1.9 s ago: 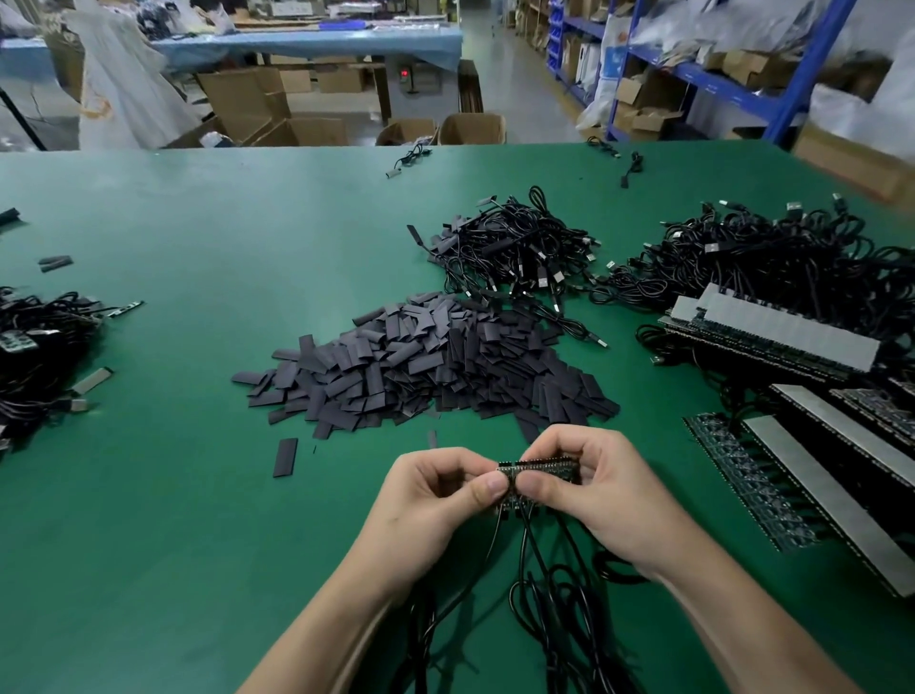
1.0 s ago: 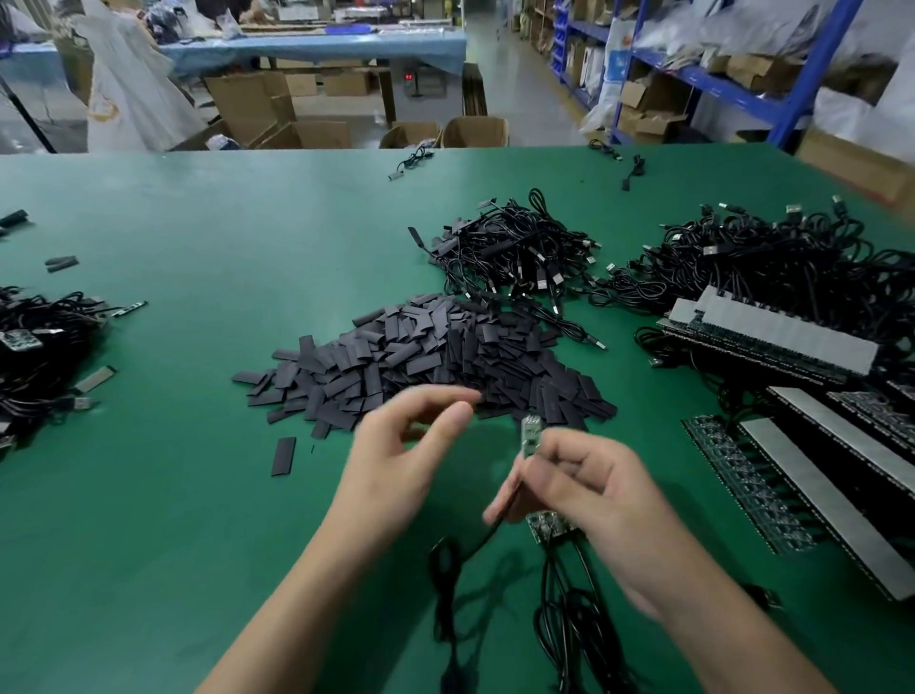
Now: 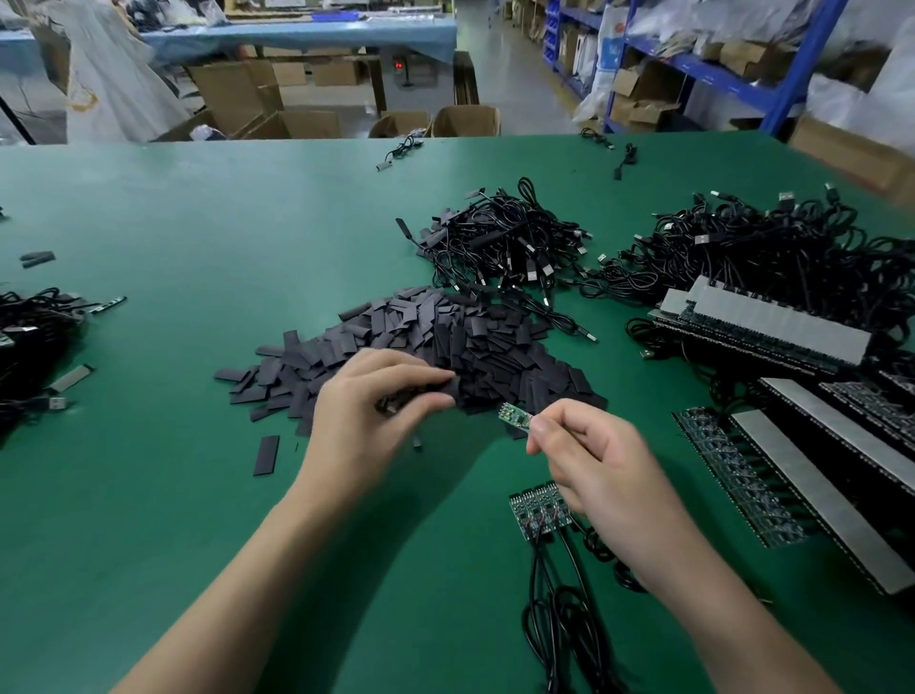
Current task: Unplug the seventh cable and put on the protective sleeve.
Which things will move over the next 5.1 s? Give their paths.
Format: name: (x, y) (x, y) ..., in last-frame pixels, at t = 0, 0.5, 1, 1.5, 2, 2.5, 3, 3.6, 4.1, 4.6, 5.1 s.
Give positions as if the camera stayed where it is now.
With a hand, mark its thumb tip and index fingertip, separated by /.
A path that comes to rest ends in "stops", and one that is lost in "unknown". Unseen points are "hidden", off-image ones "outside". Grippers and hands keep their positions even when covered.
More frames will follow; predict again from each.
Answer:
black USB cable with small circuit board: (520, 419) (494, 458) (491, 475) (489, 485) (495, 484) (499, 488) (498, 482) (498, 481) stops
flat black protective sleeve: (429, 392) (457, 452) (458, 471) (459, 481) (466, 484) (472, 490) (473, 484) (473, 486) (469, 478) stops
left hand: (448, 397)/(445, 376) (460, 461)/(460, 443) (462, 472)/(462, 453) (465, 488)/(467, 462) (470, 486)/(472, 464) (478, 490)/(477, 471) (482, 483)/(479, 467) (488, 492)/(483, 468) (485, 476)/(474, 465) (484, 481)/(481, 462) (487, 485)/(484, 467)
right hand: (534, 420)/(534, 457) (507, 457)/(530, 496) (500, 470)/(517, 507) (493, 483)/(515, 526) (499, 487)/(500, 504) (504, 487)/(502, 510) (498, 482)/(497, 499) (502, 479)/(497, 499) (497, 477)/(502, 502) (503, 477)/(505, 497) (499, 481)/(503, 505)

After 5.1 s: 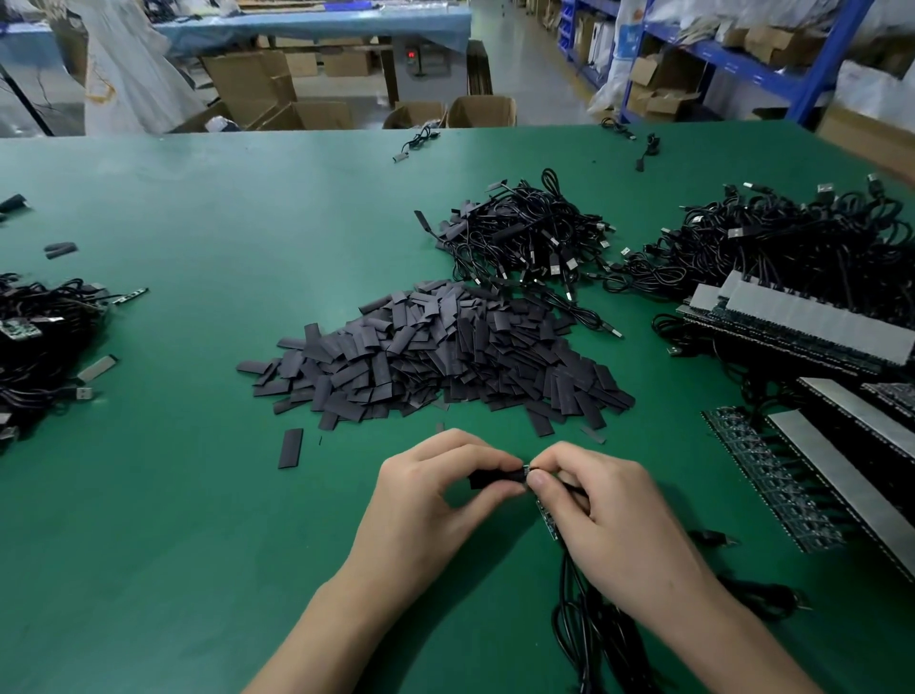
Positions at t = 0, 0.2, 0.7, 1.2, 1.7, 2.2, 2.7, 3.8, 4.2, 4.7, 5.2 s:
black USB cable with small circuit board: (528, 472) (527, 469) (525, 480) (523, 483) (541, 472) (529, 469) (530, 465) (528, 475) (501, 476) (566, 324) (523, 216)
flat black protective sleeve: (497, 477) (498, 472) (501, 487) (496, 489) (493, 475) (496, 472) (494, 465) (507, 448) (452, 412) (528, 235) (502, 235)
left hand: (516, 482)/(513, 464) (509, 480)/(506, 452) (514, 488)/(511, 468) (518, 496)/(515, 471) (500, 480)/(500, 457) (500, 478)/(505, 459) (502, 474)/(500, 442) (482, 439)/(489, 414) (433, 413)/(431, 390) (438, 404)/(453, 387) (456, 419)/(477, 404)
right hand: (527, 479)/(532, 503) (529, 477)/(532, 499) (526, 486)/(541, 515) (524, 485)/(532, 515) (535, 472)/(529, 467) (544, 460)/(536, 465) (545, 464)/(535, 464) (525, 467)/(515, 483) (512, 495)/(520, 508) (575, 307)/(572, 326) (526, 183)/(531, 188)

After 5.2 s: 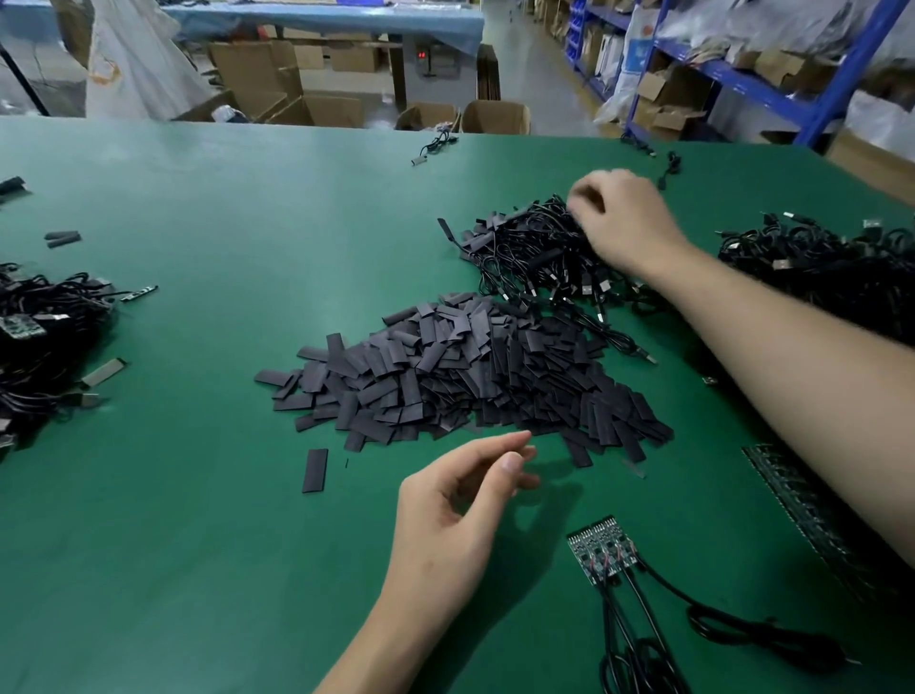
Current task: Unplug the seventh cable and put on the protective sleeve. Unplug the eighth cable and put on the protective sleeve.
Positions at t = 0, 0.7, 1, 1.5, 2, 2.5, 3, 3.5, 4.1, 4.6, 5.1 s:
black USB cable with small circuit board: (569, 236) (561, 256) stops
black USB cable with small circuit board: (602, 601) (602, 601) (602, 601) (605, 612) (595, 596) (574, 588) (579, 579) (770, 452) (628, 434) (622, 477) (616, 505)
circuit board strip with attached cables: (603, 550) (603, 550) (603, 550) (605, 548) (616, 532) (598, 524) (629, 534) (692, 605) stops
flat black protective sleeve: hidden hidden hidden hidden hidden hidden hidden hidden (507, 333) (584, 489) (564, 522)
left hand: (509, 455)/(526, 436) (510, 453)/(535, 447) (507, 455)/(529, 450) (620, 593)/(577, 519) (601, 548)/(582, 526) (568, 523)/(571, 521) (562, 512)/(552, 493) (515, 382)/(515, 351) (532, 349)/(499, 314) (615, 521)/(569, 449) (575, 537)/(570, 501)
right hand: (570, 201)/(571, 206) (559, 335)/(566, 333) (505, 376)/(514, 348) (577, 560)/(571, 511) (581, 544)/(596, 500) (567, 537)/(594, 507) (596, 505)/(591, 498) (799, 470)/(731, 522) (604, 444)/(621, 480) (597, 492)/(620, 533) (603, 521)/(607, 552)

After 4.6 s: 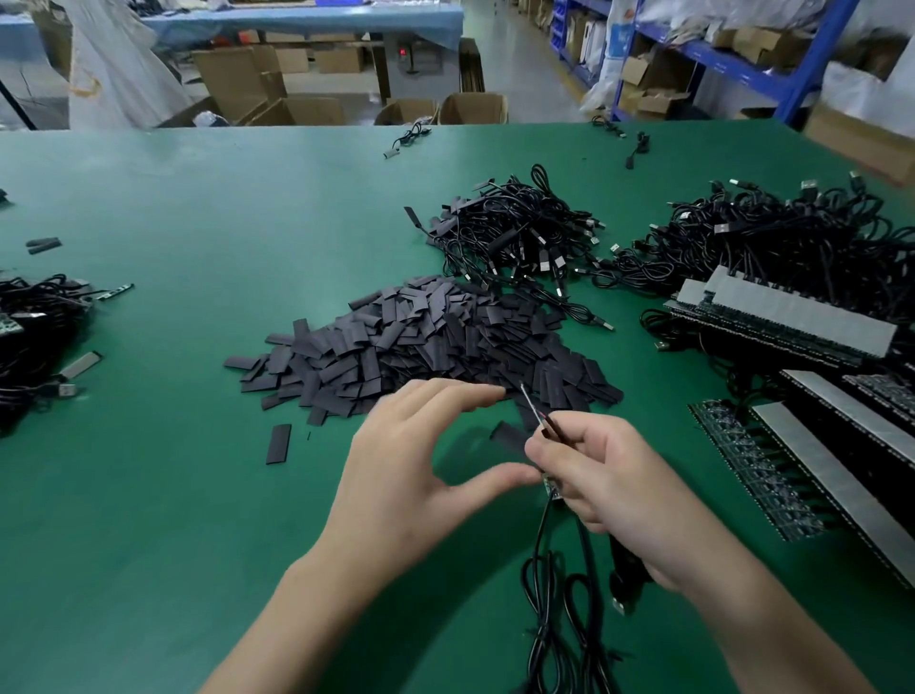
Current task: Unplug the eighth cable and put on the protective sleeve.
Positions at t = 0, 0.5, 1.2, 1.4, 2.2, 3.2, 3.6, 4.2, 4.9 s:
black USB cable with small circuit board: (548, 426) (531, 447) (528, 451) (524, 457) (524, 483) (526, 485) (523, 477) (522, 458) (518, 456)
flat black protective sleeve: (510, 438) (496, 471) (475, 445) (477, 448) (486, 482) (494, 484) (489, 477) (486, 456) (495, 438)
left hand: (534, 463)/(500, 404) (504, 483)/(503, 452) (480, 457)/(481, 435) (483, 458)/(483, 435) (490, 493)/(495, 465) (503, 488)/(502, 466) (504, 477)/(495, 459) (500, 460)/(488, 429) (477, 434)/(470, 420)
right hand: (523, 441)/(548, 478) (520, 462)/(527, 492) (532, 464)/(581, 495) (530, 468)/(578, 497) (524, 488)/(579, 520) (531, 468)/(527, 509) (523, 469)/(517, 501) (531, 453)/(528, 490) (516, 455)/(517, 486)

